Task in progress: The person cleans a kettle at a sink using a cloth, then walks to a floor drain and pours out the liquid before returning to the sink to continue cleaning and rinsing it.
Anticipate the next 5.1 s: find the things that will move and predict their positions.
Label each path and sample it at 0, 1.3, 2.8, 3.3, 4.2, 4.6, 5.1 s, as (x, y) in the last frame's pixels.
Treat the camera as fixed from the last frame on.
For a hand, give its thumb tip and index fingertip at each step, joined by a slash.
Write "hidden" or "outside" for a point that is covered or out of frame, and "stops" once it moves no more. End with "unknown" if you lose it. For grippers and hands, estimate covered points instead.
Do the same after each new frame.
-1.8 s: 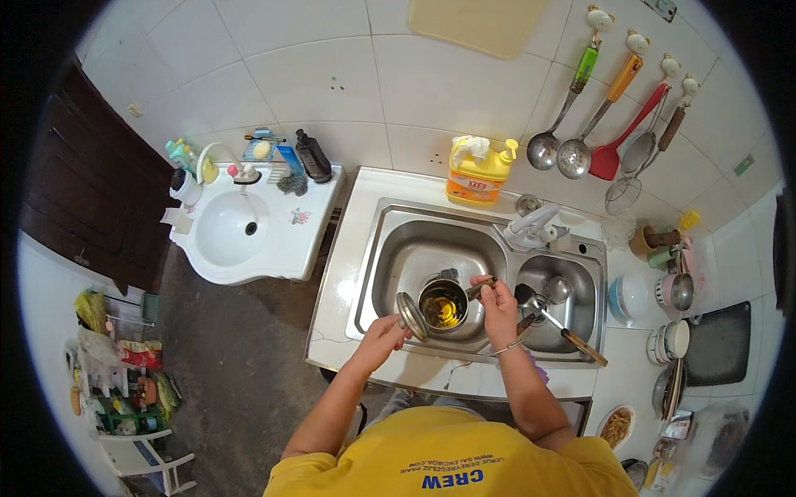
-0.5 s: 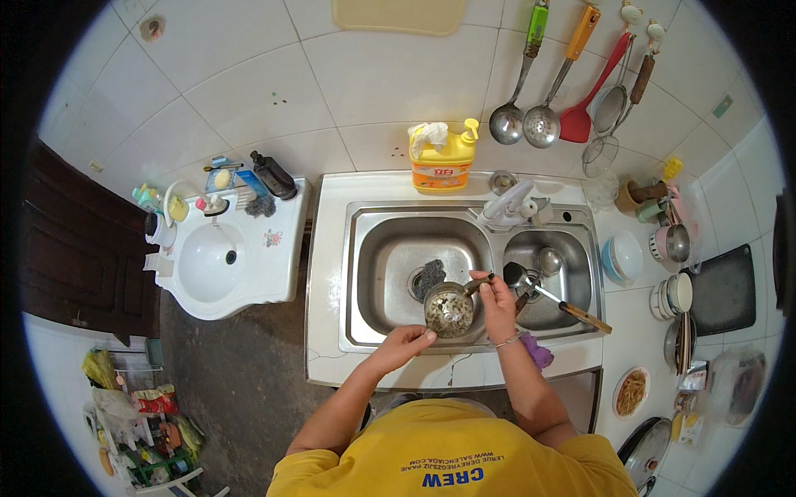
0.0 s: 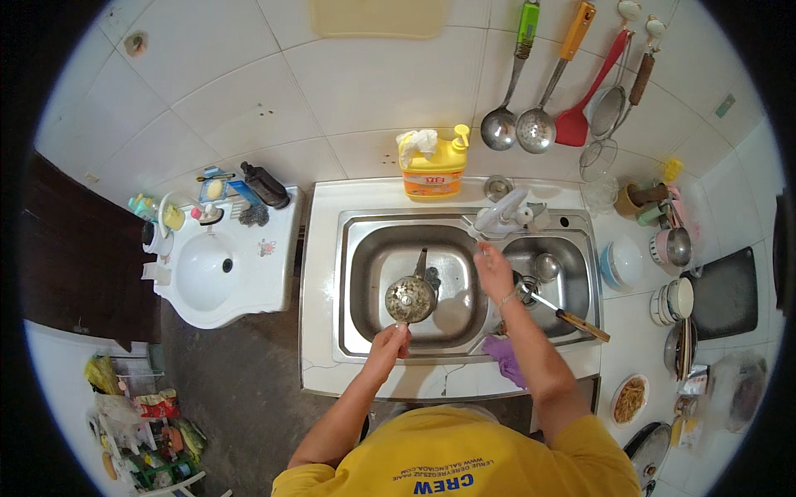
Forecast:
metal oil kettle with hinged lid: (410, 298) (368, 294) (401, 281) (406, 277) (413, 271) (393, 273) (387, 268)
left hand: (401, 325)/(409, 339) (364, 325)/(373, 328) (398, 310)/(403, 316) (403, 303)/(409, 309) (410, 298)/(415, 306) (396, 305)/(400, 307) (388, 294)/(395, 301)
right hand: (477, 258)/(481, 244) (479, 219)/(482, 209) (471, 249)/(464, 254) (466, 256)/(464, 267) (451, 273)/(448, 258) (471, 228)/(463, 234) (456, 257)/(456, 258)

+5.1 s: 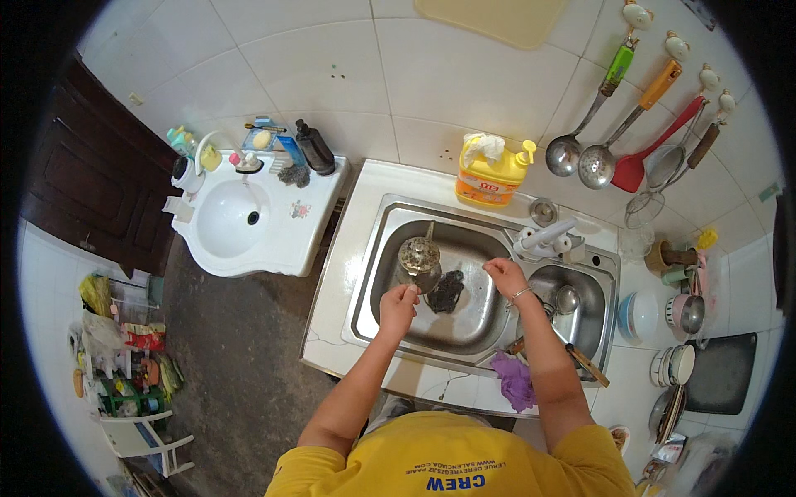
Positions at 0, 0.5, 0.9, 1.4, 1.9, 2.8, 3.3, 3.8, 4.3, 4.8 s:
metal oil kettle with hinged lid: (419, 261) (418, 262) (420, 263) (383, 239) (376, 249) (403, 286) (434, 286) (426, 291) (422, 287) (431, 283)
left hand: (415, 287)/(419, 295) (400, 278)/(420, 295) (386, 270)/(403, 292) (357, 258)/(366, 267) (365, 285)/(371, 288) (398, 332)/(393, 317) (418, 327)/(416, 314) (414, 333)/(409, 318) (400, 315)/(410, 322) (405, 304)/(415, 317)
right hand: (487, 266)/(486, 267) (489, 273)/(488, 272) (486, 283)/(486, 281) (482, 289)/(482, 287) (485, 291)/(485, 289) (497, 251)/(494, 252) (521, 242)/(520, 228) (518, 238)/(520, 227) (502, 287)/(510, 261) (491, 301)/(487, 285)

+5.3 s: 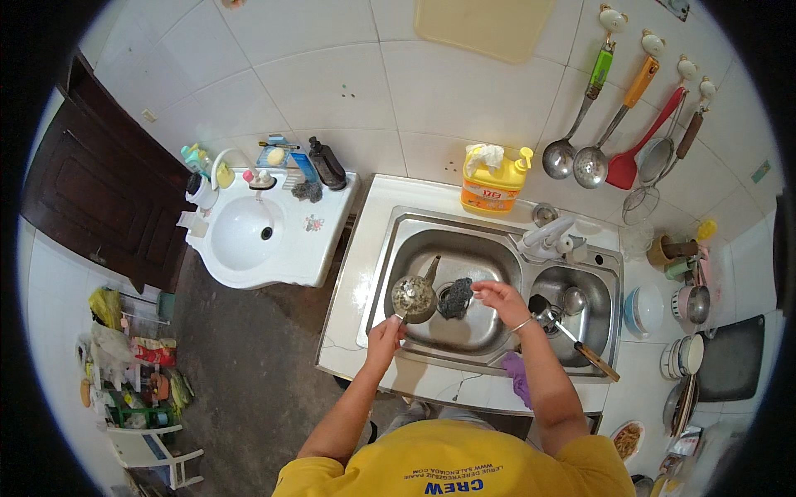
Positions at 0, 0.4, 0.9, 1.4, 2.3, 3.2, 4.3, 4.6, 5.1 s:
metal oil kettle with hinged lid: (414, 298) (399, 303) (415, 305) (463, 309) (339, 464) outside outside outside hidden
purple cloth: (516, 375) (516, 375) (516, 375) (531, 375) (428, 456) (282, 487) outside outside hidden
left hand: (393, 316)/(404, 331) (379, 321)/(393, 337) (391, 320)/(403, 338) (438, 324)/(447, 338) (341, 485)/(362, 482) outside outside outside unknown
right hand: (483, 291)/(475, 285) (473, 311)/(464, 306) (497, 326)/(501, 314) (522, 397)/(517, 382) (445, 423)/(433, 407) (258, 468)/(268, 480) outside outside unknown

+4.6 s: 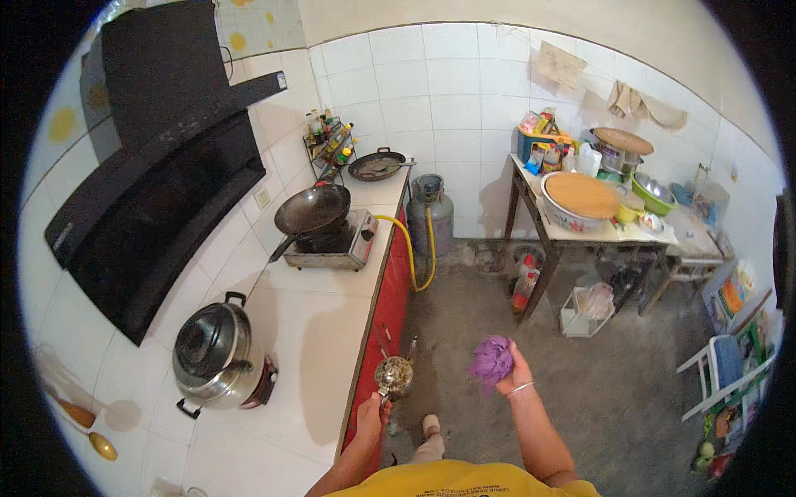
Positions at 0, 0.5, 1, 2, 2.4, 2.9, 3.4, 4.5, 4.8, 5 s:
metal oil kettle with hinged lid: (393, 375) (425, 270) (422, 234) (385, 218) (406, 212) (464, 233) (479, 254) (467, 262) (456, 257) (451, 254)
purple cloth: (491, 360) (502, 273) (468, 225) (387, 194) (395, 188) stops
clear plastic jug with red handle: (525, 265) (525, 265) (525, 265) (525, 265) (525, 265) (525, 265) (525, 265) (503, 267) (496, 264) (488, 262)
small red jug cap: hidden (520, 257) (520, 257) (520, 257) (520, 257) (520, 257) (520, 257) (508, 263) (496, 258) (489, 257)
left hand: (374, 393)/(390, 406) (410, 282)/(422, 293) (412, 244)/(424, 253) (382, 221)/(390, 230) (401, 215)/(408, 220) (450, 229)/(452, 238) (467, 253)/(467, 258) (457, 262)/(457, 266) (445, 258)/(448, 262) (441, 255)/(443, 260)
right hand: (511, 348)/(494, 347) (514, 263)/(505, 264) (474, 224)/(466, 227) (397, 217)/(390, 208) (433, 231)/(435, 226) (495, 254)/(501, 255) (514, 286)/(517, 289) (506, 267)/(512, 266) (495, 265)/(501, 262) (488, 265)/(494, 260)

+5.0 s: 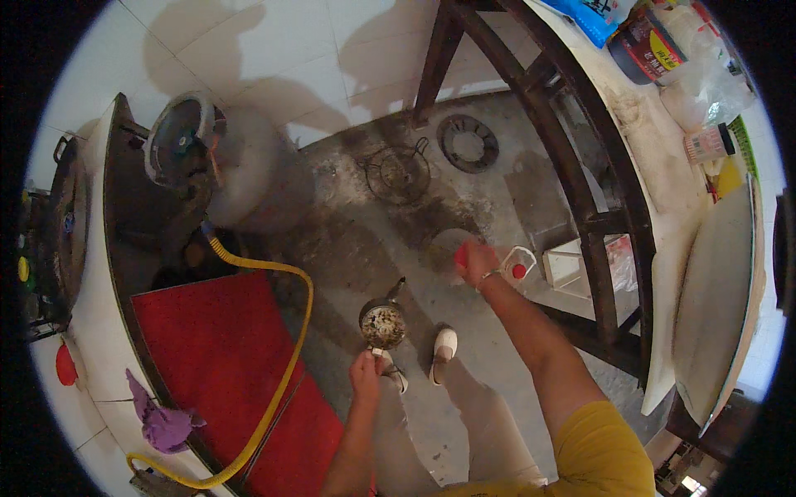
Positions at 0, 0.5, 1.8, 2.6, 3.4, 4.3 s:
metal oil kettle with hinged lid: (383, 323) (381, 356) (430, 392) (431, 390) (442, 399) (454, 393)
clear plastic jug with red handle: (456, 257) (440, 309) (484, 350) (478, 360) stops
small red jug cap: (461, 257) (442, 313) (496, 359) (496, 350) (487, 447) (501, 459)
left hand: (367, 353)/(379, 360) (368, 386)/(377, 394) (414, 411)/(412, 412) (414, 410)/(416, 411) (425, 416)/(424, 417) (449, 401)/(429, 408)
right hand: (459, 266)/(468, 246) (441, 319)/(448, 302) (494, 360)/(500, 359) (483, 353)/(492, 347) (474, 444)/(480, 440) (485, 459)/(491, 450)

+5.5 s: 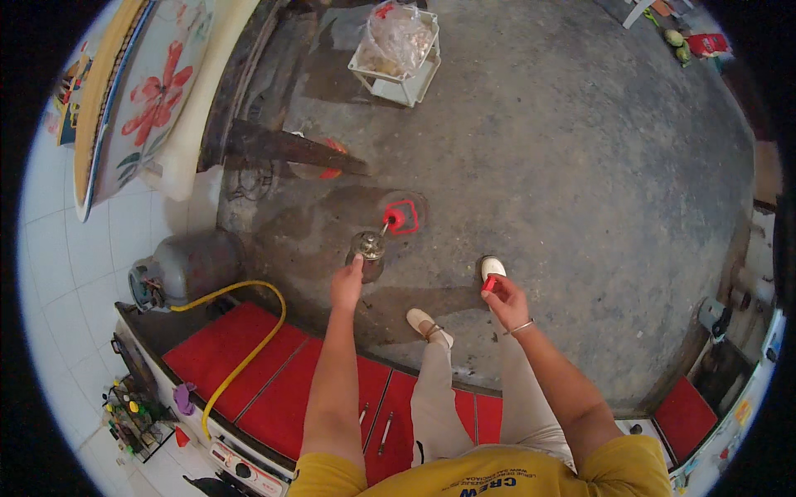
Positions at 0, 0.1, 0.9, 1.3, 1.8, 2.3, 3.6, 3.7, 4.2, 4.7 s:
left hand: (359, 257)/(360, 277) (359, 256)/(360, 276) (360, 251)/(357, 267) (362, 248)/(355, 264) stops

